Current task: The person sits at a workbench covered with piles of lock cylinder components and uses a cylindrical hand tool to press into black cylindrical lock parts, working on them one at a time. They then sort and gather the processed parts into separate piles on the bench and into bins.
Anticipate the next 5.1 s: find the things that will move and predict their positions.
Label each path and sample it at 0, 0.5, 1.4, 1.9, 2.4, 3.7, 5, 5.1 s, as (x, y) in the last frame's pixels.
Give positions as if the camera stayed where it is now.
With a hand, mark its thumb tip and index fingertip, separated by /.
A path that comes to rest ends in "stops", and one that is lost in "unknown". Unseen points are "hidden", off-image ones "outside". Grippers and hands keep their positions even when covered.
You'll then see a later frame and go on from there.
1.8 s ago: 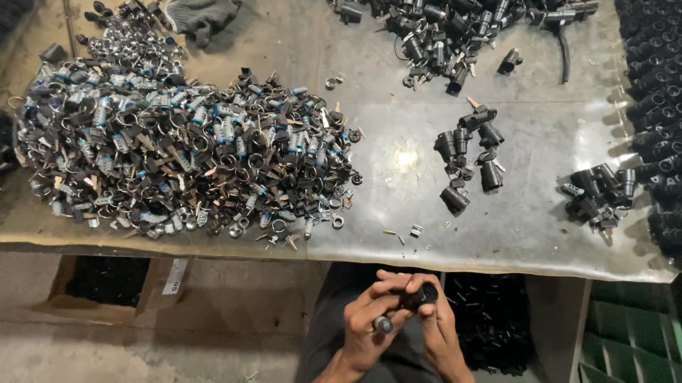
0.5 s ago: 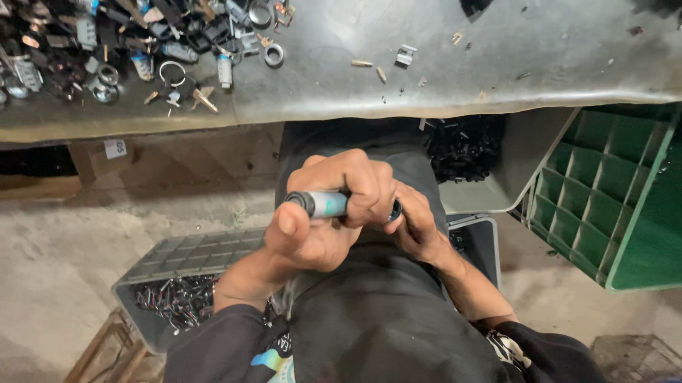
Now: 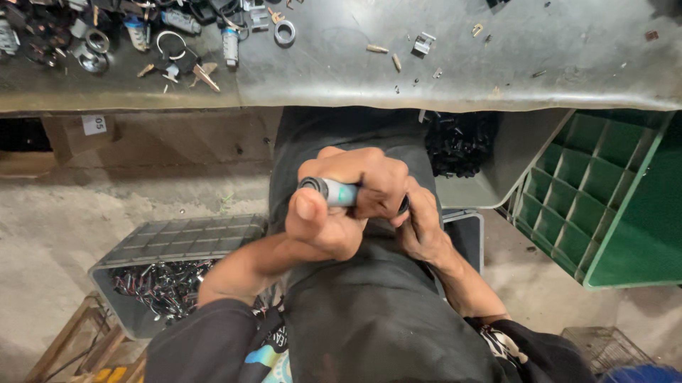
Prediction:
grey cylindrical hand tool: (335, 193) (295, 199) (347, 211) (393, 193) (328, 197) hidden (331, 161) (335, 167)
black lock housing: (402, 204) (405, 223) hidden hidden hidden (414, 267) (417, 131) (429, 130)
left hand: (301, 199)/(362, 207) (250, 216)/(346, 216) (341, 217)/(384, 233) (408, 192)/(392, 222) (311, 214)/(366, 218) (385, 180)/(371, 216) (383, 156)/(373, 144) (386, 159)/(375, 149)
right hand: (390, 208)/(385, 188) (405, 239)/(394, 213) (412, 250)/(402, 243) (392, 250)/(387, 237) (408, 237)/(401, 231) (407, 271)/(393, 254) (442, 146)/(403, 102) (460, 146)/(416, 100)

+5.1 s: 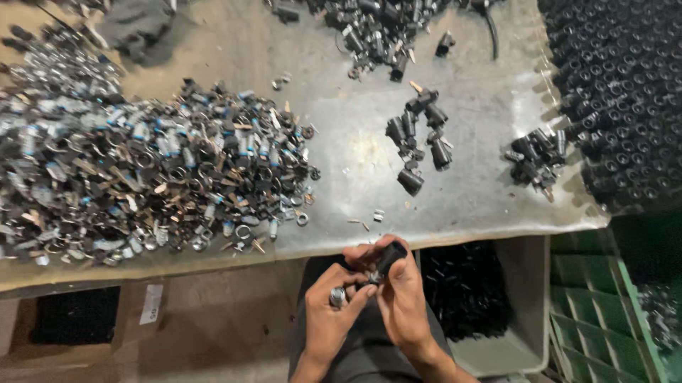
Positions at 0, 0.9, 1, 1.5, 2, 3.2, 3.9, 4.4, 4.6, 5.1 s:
grey cylindrical hand tool: (338, 297) outside outside (323, 357) (316, 308) (240, 281) (365, 302) (363, 297) (349, 286) (293, 271)
black lock housing: (389, 257) (432, 366) (441, 373) (451, 336) (409, 293) (459, 303) hidden hidden hidden hidden
silver lock cylinder with key: (374, 277) (373, 378) (371, 379) (374, 331) (356, 278) hidden hidden hidden hidden hidden
black lock housing: (440, 153) (440, 153) (440, 153) (440, 153) (440, 153) (440, 153) (440, 153) (509, 160) (451, 230) (392, 277)
silver lock cylinder with key: hidden hidden hidden hidden hidden hidden hidden hidden (414, 249) (398, 282)
left hand: (373, 287)/(364, 281) outside outside (370, 348)/(363, 344) (353, 289)/(346, 283) (263, 252)/(266, 259) (388, 291)/(382, 290) (389, 292)/(387, 298) (375, 277)/(375, 283) (306, 265)/(327, 263)
right hand: (406, 262)/(379, 243) (463, 378)/(421, 341) outside/(428, 345) (453, 350)/(437, 313) (403, 295)/(400, 278) (447, 302)/(454, 290) (440, 182)/(458, 163) (487, 169)/(501, 149) (465, 238)/(443, 212) (392, 284)/(378, 261)

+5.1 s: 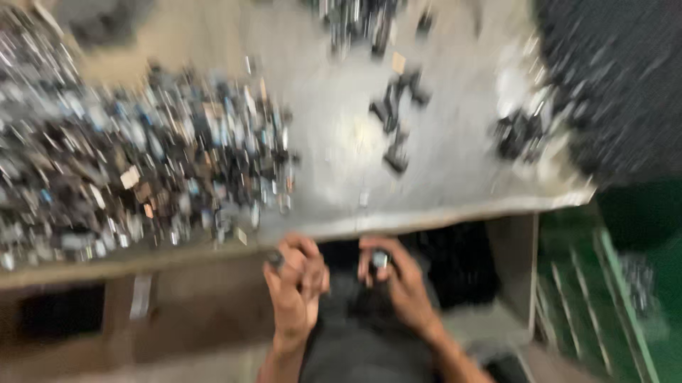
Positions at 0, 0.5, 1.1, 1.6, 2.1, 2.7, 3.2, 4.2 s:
grey cylindrical hand tool: (276, 261) (283, 291) (315, 298) (319, 299) (318, 301) (316, 302) (341, 300) (223, 279)
black lock housing: (379, 261) (373, 295) (374, 318) (379, 324) (391, 333) (404, 343) (381, 262) (409, 253)
silver lock cylinder with key: (385, 266) (372, 296) (374, 321) hidden hidden hidden (363, 279) hidden
left hand: (289, 254)/(312, 250) (232, 295)/(308, 295) (280, 300)/(335, 312) (287, 299)/(336, 316) (368, 284)/(361, 312) (293, 286)/(332, 324) (360, 293)/(350, 277) (254, 255)/(272, 250)
right hand: (380, 268)/(365, 245) (367, 310)/(356, 284) (371, 335)/(360, 311) (375, 336)/(368, 327) (398, 364)/(386, 357) (411, 359)/(395, 334) (403, 271)/(380, 248) (423, 263)/(402, 242)

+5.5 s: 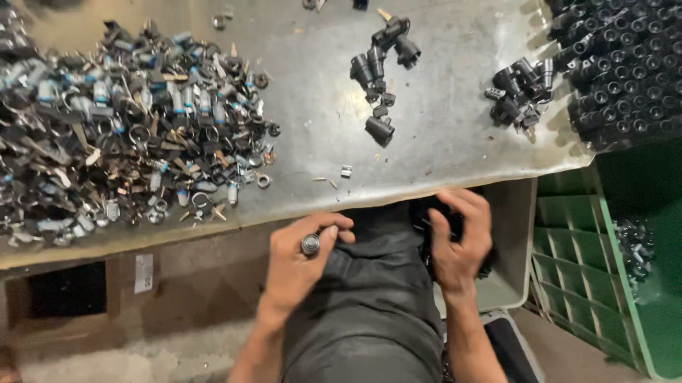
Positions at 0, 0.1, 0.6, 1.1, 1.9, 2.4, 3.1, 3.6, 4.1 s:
grey cylindrical hand tool: (310, 245) (322, 250) (327, 258) (341, 218) (310, 179) (333, 259) (356, 256) (345, 253) (338, 291)
black lock housing: (379, 130) (379, 130) (405, 180) (385, 232) (411, 229) (402, 219) (400, 233) (388, 251) (394, 264)
key with lock cylinder: hidden hidden hidden hidden (334, 176) (362, 241) (374, 243) (364, 254) hidden
left hand: (337, 228)/(346, 222) (345, 234)/(354, 228) (347, 240)/(354, 232) (352, 205)/(356, 193) (329, 170)/(333, 156) (359, 247)/(357, 232) (375, 245)/(363, 240) (374, 257)/(366, 243) (362, 274)/(360, 266)
right hand: (432, 207)/(447, 190) (398, 175)/(414, 150) (401, 195)/(413, 170) (385, 245)/(381, 220) (418, 243)/(408, 214) (424, 225)/(404, 206) (407, 246)/(401, 222) (395, 264)/(391, 242) (395, 278)/(385, 260)

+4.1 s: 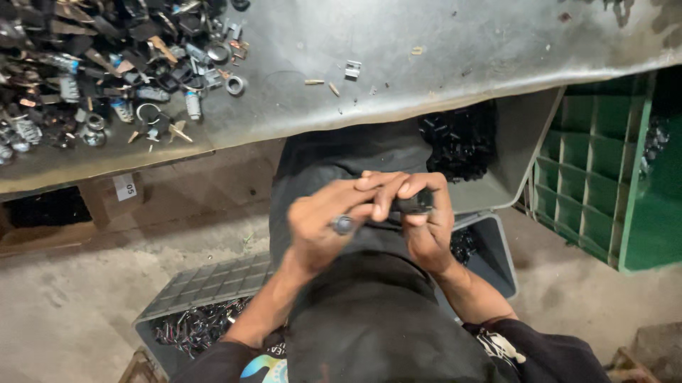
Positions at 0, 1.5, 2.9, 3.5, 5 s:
grey cylindrical hand tool: (342, 224) (314, 205) (328, 203) (375, 211) (237, 245)
black lock housing: (415, 201) (400, 222) (430, 259) hidden (400, 204)
left hand: (369, 204)/(368, 197) (279, 202)/(338, 213) (317, 205)/(366, 237) (381, 224)/(402, 218) (261, 240)/(291, 223)
right hand: (413, 216)/(400, 192) (397, 225)/(387, 212) (429, 257)/(423, 220) (416, 273)/(409, 250) (419, 213)/(395, 192)

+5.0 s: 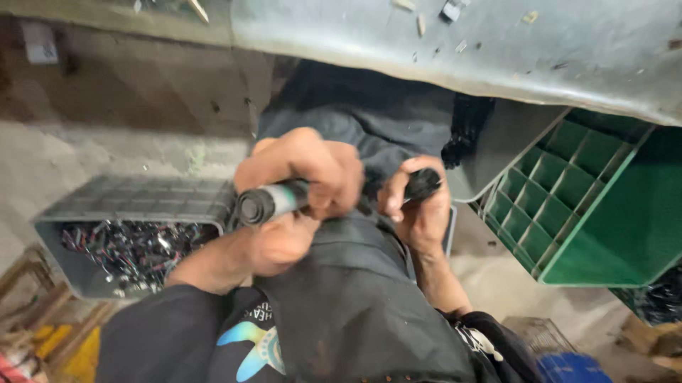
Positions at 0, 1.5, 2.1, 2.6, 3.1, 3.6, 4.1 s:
grey cylindrical hand tool: (277, 200) (344, 138) (303, 151) (303, 154) (343, 183) (348, 186) (369, 184)
black lock housing: (420, 184) outside hidden hidden hidden hidden hidden
black lock housing: hidden (369, 181) (406, 158) (390, 184) (383, 200) (402, 201) (380, 236)
left hand: (333, 210)/(342, 185) (375, 149)/(368, 169) (345, 147)/(353, 156) (345, 157)/(357, 179) (296, 208)/(383, 191) (305, 187)/(376, 204) (352, 191)/(387, 208)
right hand: (433, 199)/(411, 168) (381, 167)/(374, 135) (399, 180)/(382, 147) (387, 204)/(374, 155) (373, 200)/(372, 182) (427, 204)/(387, 206) (397, 229)/(373, 218)

